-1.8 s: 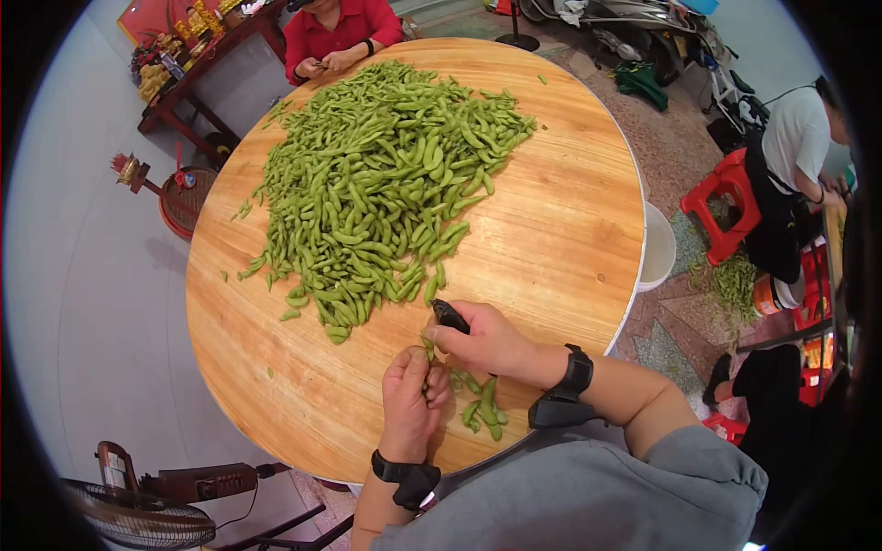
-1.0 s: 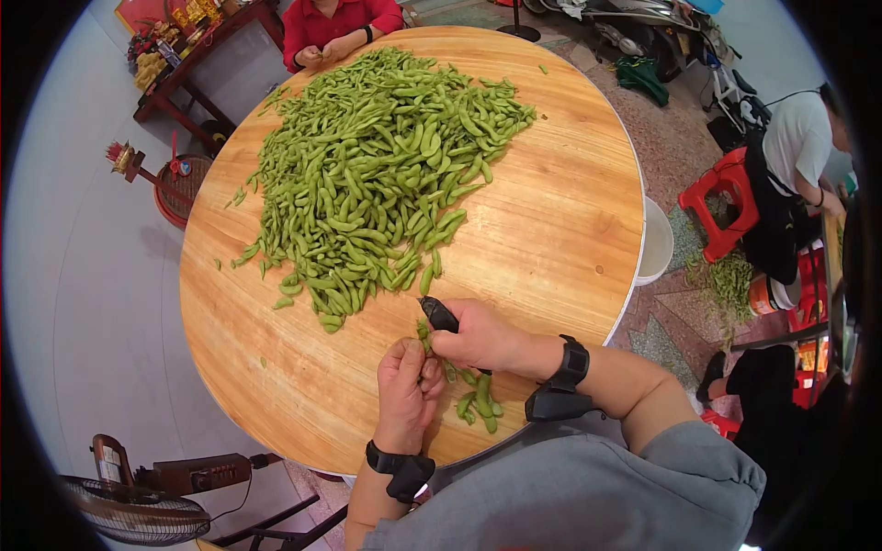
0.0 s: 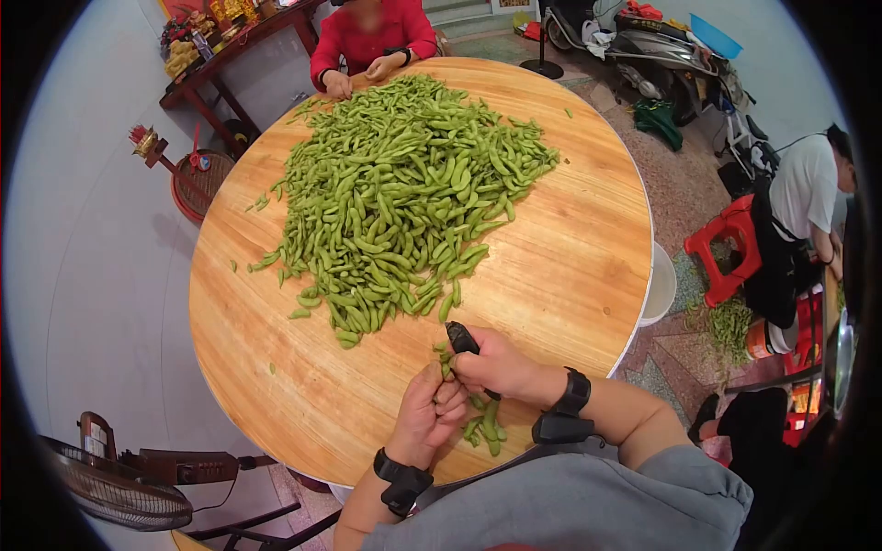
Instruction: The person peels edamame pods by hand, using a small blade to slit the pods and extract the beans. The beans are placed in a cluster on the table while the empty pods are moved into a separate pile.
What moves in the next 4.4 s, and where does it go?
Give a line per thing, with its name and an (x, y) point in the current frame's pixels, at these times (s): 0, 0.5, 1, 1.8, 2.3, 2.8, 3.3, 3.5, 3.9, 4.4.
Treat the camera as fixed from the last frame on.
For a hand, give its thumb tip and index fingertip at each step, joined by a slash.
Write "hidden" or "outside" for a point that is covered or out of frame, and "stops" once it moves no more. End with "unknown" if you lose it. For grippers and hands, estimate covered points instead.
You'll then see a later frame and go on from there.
black utility knife: (463, 339) (464, 338) (462, 337) (466, 333) (461, 339) (458, 355) (454, 369) (436, 321) (444, 304) (470, 374)
green edamame pod: hidden hidden hidden hidden hidden hidden hidden hidden (419, 338) (444, 372)
handful of shelled green beans: hidden hidden hidden hidden hidden hidden (383, 393) (381, 390) (404, 387) hidden
left hand: (432, 359)/(448, 375) (426, 361)/(435, 378) (425, 361)/(434, 375) (430, 357)/(439, 365) (431, 360)/(440, 371) (426, 361)/(441, 380) (375, 369)/(380, 368) (372, 367)/(380, 366) (395, 359)/(408, 365) (434, 384)/(451, 390)
right hand: (454, 359)/(450, 360) (450, 355)/(454, 361) (447, 353)/(455, 366) (452, 354)/(463, 360) (447, 357)/(455, 365) (439, 370)/(443, 371) (446, 388)/(450, 373) (431, 336)/(433, 324) (423, 324)/(430, 320) (471, 381)/(456, 373)

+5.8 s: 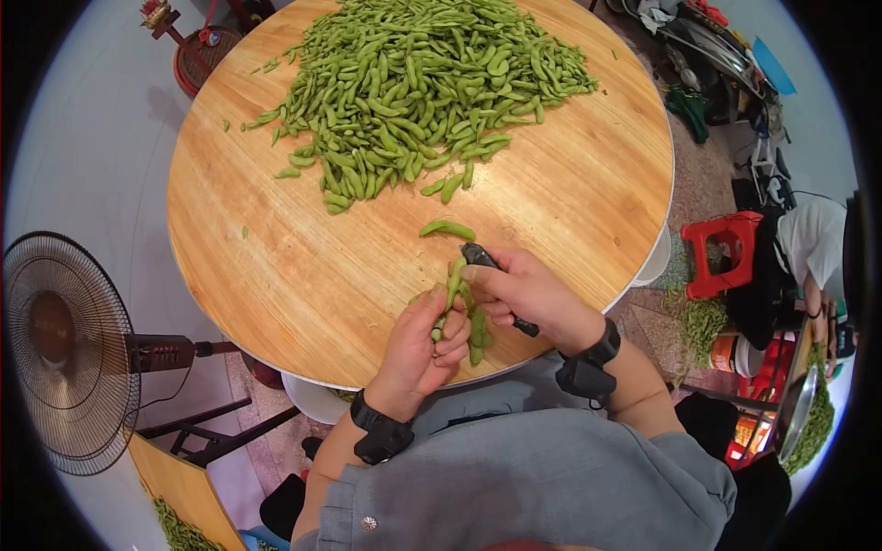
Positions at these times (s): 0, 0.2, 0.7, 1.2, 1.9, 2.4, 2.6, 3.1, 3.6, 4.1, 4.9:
black utility knife: (482, 260) (477, 266) (485, 264) (482, 268) (490, 262) (482, 283) (482, 275) (501, 261) (494, 264) (487, 273) (496, 283)
green edamame pod: (455, 282) (456, 286) (468, 290) (461, 292) (471, 297) (443, 276) (444, 269) (459, 272) (460, 290) (459, 279) (474, 295)
handful of shelled green beans: (438, 331) (442, 331) (450, 333) (459, 310) (448, 314) (440, 316) (444, 318) (439, 306) hidden hidden hidden
left hand: (439, 288)/(457, 304) (457, 291)/(470, 315) (446, 285)/(474, 319) (449, 265)/(471, 295) (470, 296)/(480, 312) (436, 271)/(454, 281) (438, 274)/(456, 279) (435, 271)/(450, 283) (434, 264)/(468, 284) (431, 260)/(454, 276) (471, 287)/(477, 295)
right hand: (469, 268)/(469, 282) (463, 281)/(472, 295) (483, 285)/(484, 287) (467, 284)/(482, 278) (477, 294)/(478, 289) (463, 297)/(462, 269) (450, 297)/(459, 272) (475, 264)/(491, 256) (469, 274)/(465, 283) (462, 286)/(469, 275) (487, 298)/(480, 299)

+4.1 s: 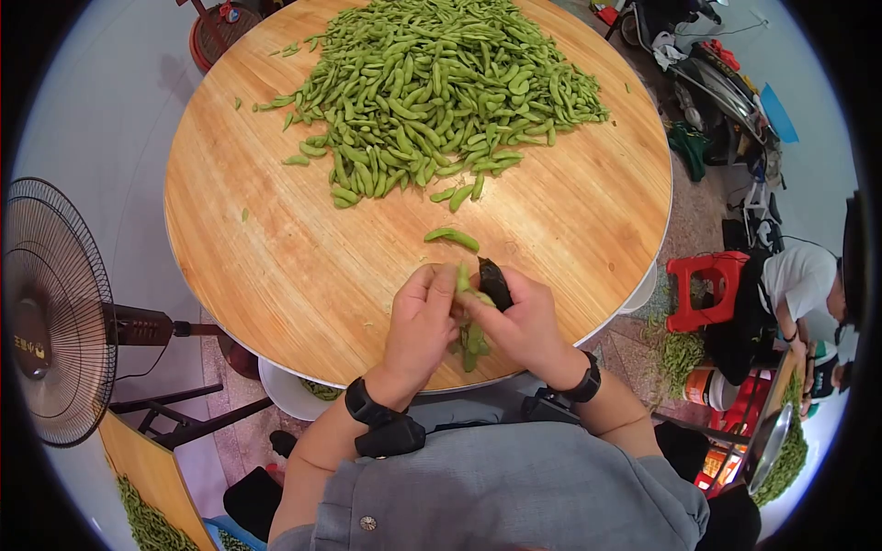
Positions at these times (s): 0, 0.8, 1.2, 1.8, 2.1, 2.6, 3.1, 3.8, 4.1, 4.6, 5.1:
black utility knife: (493, 284) (500, 294) (528, 265) (490, 244) (510, 259) (507, 287) (475, 366) (481, 299) (474, 289) (486, 296) (484, 282)
green edamame pod: (466, 287) (477, 304) (500, 277) hidden hidden hidden hidden hidden hidden hidden hidden
green edamame pod: (463, 238) (463, 238) (463, 238) (464, 238) (480, 250) (470, 285) (442, 364) (446, 284) (448, 282) (451, 294) (454, 312)
handful of shelled green beans: hidden hidden (447, 311) (383, 413) (393, 409) hidden hidden hidden hidden hidden hidden
left hand: (442, 264)/(461, 283) (475, 295)/(480, 304) (452, 292)/(460, 293) (394, 387)/(405, 400) (394, 377)/(409, 384) (381, 346)/(400, 341) (428, 362)/(447, 383) (441, 296)/(450, 297) (444, 297)/(445, 292) (433, 294)/(454, 311) (457, 303)/(463, 318)
right hand: (469, 294)/(475, 284) (490, 308)/(482, 308) (507, 285)/(503, 280) (485, 254)/(496, 251) (500, 271)/(510, 272) (494, 302)/(496, 288) (471, 371)/(460, 350) (477, 315)/(453, 285) (474, 301)/(448, 268) (484, 309)/(456, 293) (468, 298)/(475, 304)

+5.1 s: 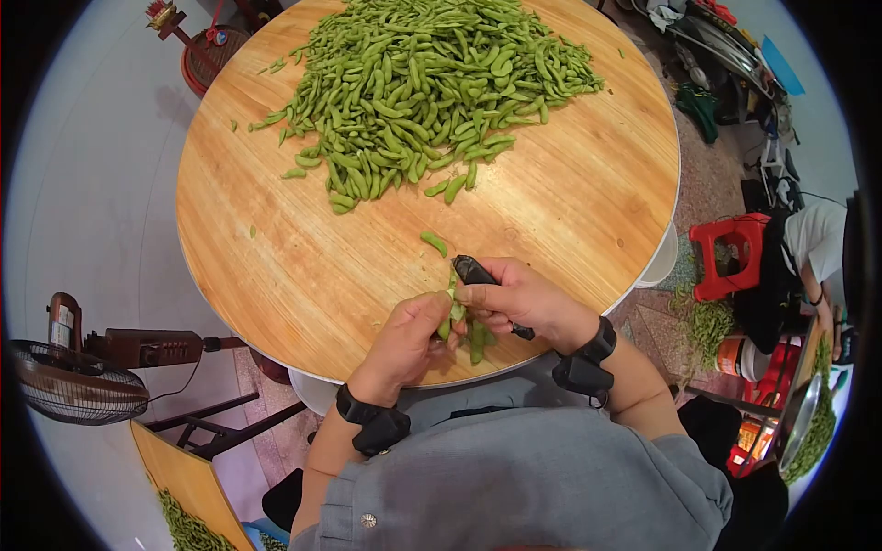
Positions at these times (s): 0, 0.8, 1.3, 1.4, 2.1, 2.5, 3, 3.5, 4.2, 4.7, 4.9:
black utility knife: (475, 274) (484, 272) (482, 298) (475, 314) (487, 301) (457, 344) (476, 275) (451, 231) (480, 266) (480, 295) (472, 288)
green edamame pod: (452, 306) (452, 285) (454, 287) (459, 289) (454, 294) (451, 317) (444, 289) hidden hidden hidden hidden
green edamame pod: (434, 242) (434, 242) (434, 242) (434, 242) (434, 242) (434, 242) (434, 242) (430, 240) (455, 280) (450, 290) (447, 288)
handful of shelled green beans: hidden hidden hidden hidden hidden hidden (445, 311) (418, 325) hidden hidden hidden
left hand: (450, 297)/(460, 312) (437, 282)/(449, 281) (440, 286)/(455, 294) (446, 288)/(459, 298) (437, 289)/(449, 301) (449, 298)/(454, 313) (435, 278)/(453, 287) (415, 290)/(432, 289) (438, 290)/(451, 299) (442, 300)/(449, 298) (444, 296)/(448, 292)
right hand: (460, 292)/(468, 297) (464, 291)/(469, 299) (466, 310)/(476, 299) (466, 323)/(472, 309) (466, 306)/(475, 293) (471, 341)/(464, 332) (451, 292)/(454, 289) (439, 250)/(452, 237) (465, 278)/(451, 269) (476, 308)/(450, 280) (471, 304)/(442, 278)

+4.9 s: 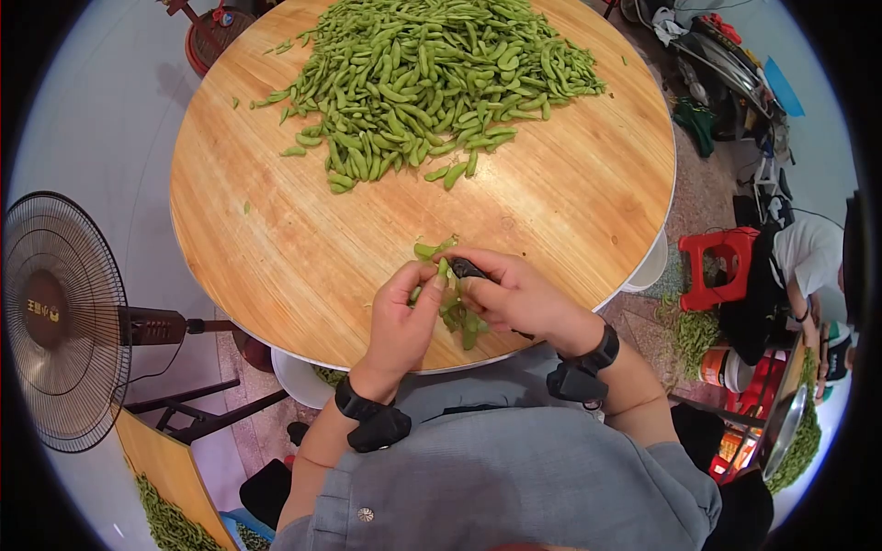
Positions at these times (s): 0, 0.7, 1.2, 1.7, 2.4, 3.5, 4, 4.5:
black utility knife: (470, 270) (476, 251) (480, 247) (452, 161) (475, 257) (459, 284) (470, 264) (477, 271)
green edamame pod: (455, 175) (455, 175) (455, 175) (449, 176) (446, 261) (437, 275) (446, 281) (453, 283)
left hand: (441, 277)/(446, 272) (440, 286)/(454, 298) (446, 276)/(460, 281) (403, 285)/(414, 271) (428, 272)/(444, 287) (425, 287)/(435, 291) (452, 284)/(463, 305) (462, 276)/(469, 302)
right hand: (469, 286)/(440, 259) (463, 266)/(464, 279) (471, 266)/(471, 275) (442, 187)/(467, 174) (470, 272)/(456, 265) (464, 292)/(433, 269) (454, 278)/(457, 285) (466, 289)/(464, 290)

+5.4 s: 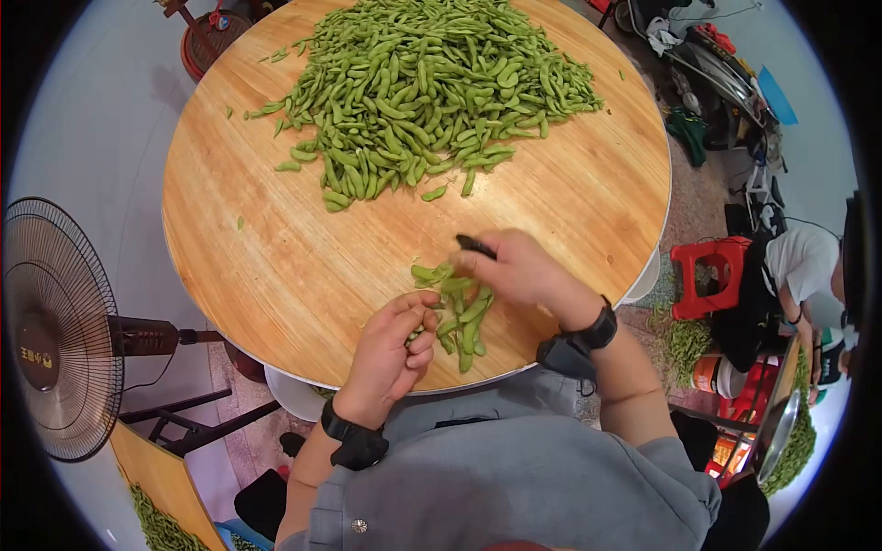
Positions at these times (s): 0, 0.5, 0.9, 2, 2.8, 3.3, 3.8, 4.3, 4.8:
black utility knife: (475, 247) (464, 227) (475, 297) (475, 327) (455, 243) (457, 196) (452, 196) (461, 202) (471, 189)
green edamame pod: (469, 182) (445, 265) (441, 283) (452, 319) (436, 253) (433, 212) (436, 210) (446, 225) (449, 215)
handful of shelled green beans: (415, 332) (426, 317) hidden hidden hidden hidden hidden hidden hidden
left hand: (418, 304)/(433, 298) (426, 282)/(440, 291) (441, 294)/(450, 295) (438, 326)/(452, 328) (428, 216)/(432, 231) (425, 201)/(438, 195) (435, 208)/(435, 213) (440, 213)/(446, 237) (445, 223)/(457, 231)
right hand: (463, 260)/(476, 269) (445, 242)/(460, 257) (470, 305)/(450, 277) (480, 330)/(442, 308) (445, 252)/(432, 247) (444, 202)/(446, 214) (447, 214)/(448, 217) (456, 222)/(453, 218) (464, 207)/(461, 207)

